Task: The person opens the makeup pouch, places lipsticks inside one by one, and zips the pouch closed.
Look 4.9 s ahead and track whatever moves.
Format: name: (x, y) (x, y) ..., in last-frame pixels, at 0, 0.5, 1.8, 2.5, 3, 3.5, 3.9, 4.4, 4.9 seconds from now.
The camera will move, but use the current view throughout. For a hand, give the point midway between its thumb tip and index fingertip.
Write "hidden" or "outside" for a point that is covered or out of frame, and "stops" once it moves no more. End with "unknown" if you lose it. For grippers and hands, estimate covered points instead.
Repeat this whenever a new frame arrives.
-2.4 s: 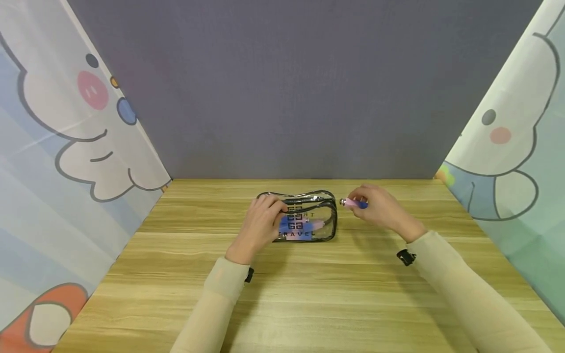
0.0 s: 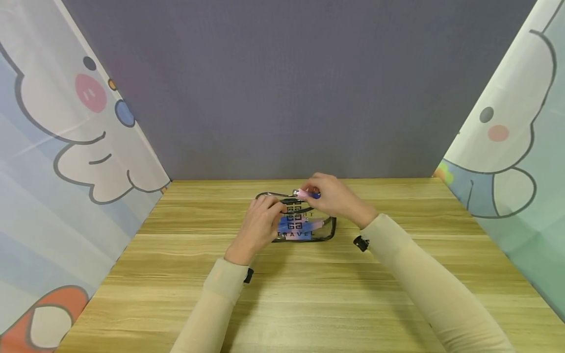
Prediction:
pink and blue lipstick: (307, 194) (303, 199) (319, 221) stops
left hand: (283, 216) (284, 216) (283, 216) (284, 215) (283, 215) (284, 215) (283, 216) (287, 216) (308, 212)
right hand: (301, 197) (301, 202) (332, 199) (339, 217) (338, 222) stops

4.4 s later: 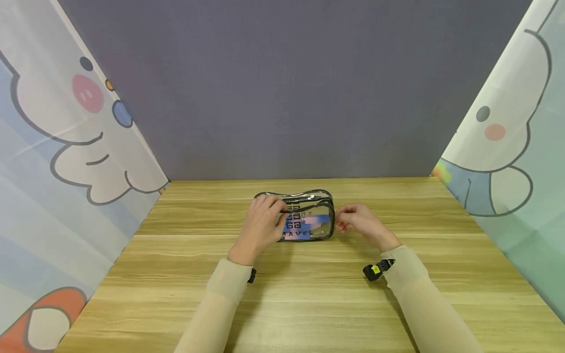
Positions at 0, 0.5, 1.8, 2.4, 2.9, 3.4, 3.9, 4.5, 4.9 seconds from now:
left hand: (286, 216) (306, 211) (318, 210) (319, 209) (319, 209) (313, 211) (309, 211) stops
right hand: (337, 222) (337, 221) (338, 211) (334, 201) (330, 201) (329, 199) stops

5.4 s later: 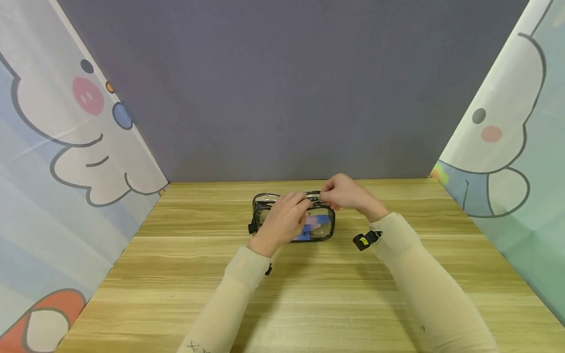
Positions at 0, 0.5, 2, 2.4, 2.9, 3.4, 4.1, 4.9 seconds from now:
left hand: (309, 212) (309, 211) (308, 210) (313, 204) (321, 203) (321, 203) (311, 201) (305, 204)

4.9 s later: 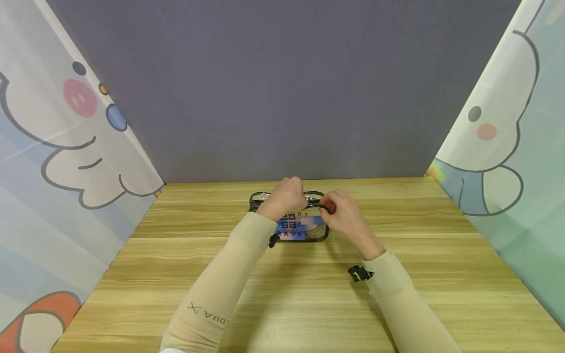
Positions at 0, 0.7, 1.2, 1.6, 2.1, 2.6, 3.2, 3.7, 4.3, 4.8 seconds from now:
left hand: (298, 204) (288, 205) (284, 204) (285, 204) (283, 203) (283, 204) (282, 204) (275, 205) (271, 204) (261, 202)
right hand: (321, 211) (321, 211) (322, 211) (320, 211) (304, 212) (301, 212) unknown

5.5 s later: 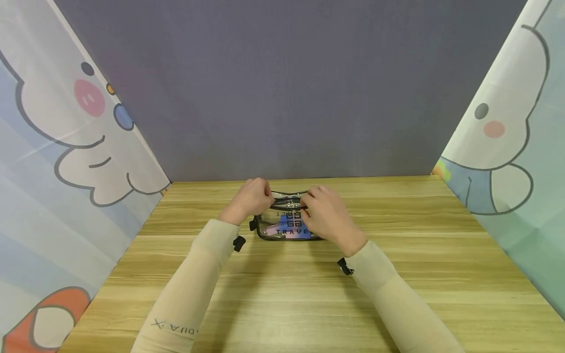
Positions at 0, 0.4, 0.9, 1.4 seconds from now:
right hand: (303, 211) (289, 212) (285, 209) (285, 210)

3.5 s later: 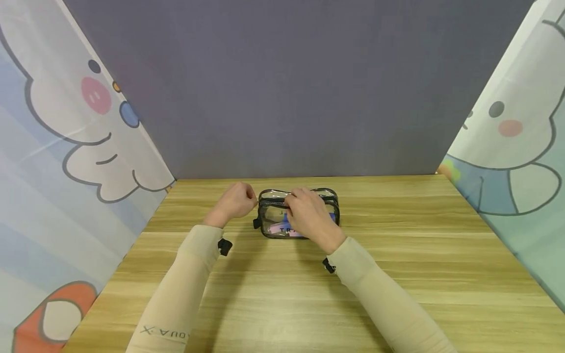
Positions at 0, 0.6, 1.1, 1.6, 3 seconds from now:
left hand: (251, 203) (253, 203) (252, 204) (250, 208) (260, 218)
right hand: (287, 211) (273, 208) (265, 207) (265, 206) (275, 207)

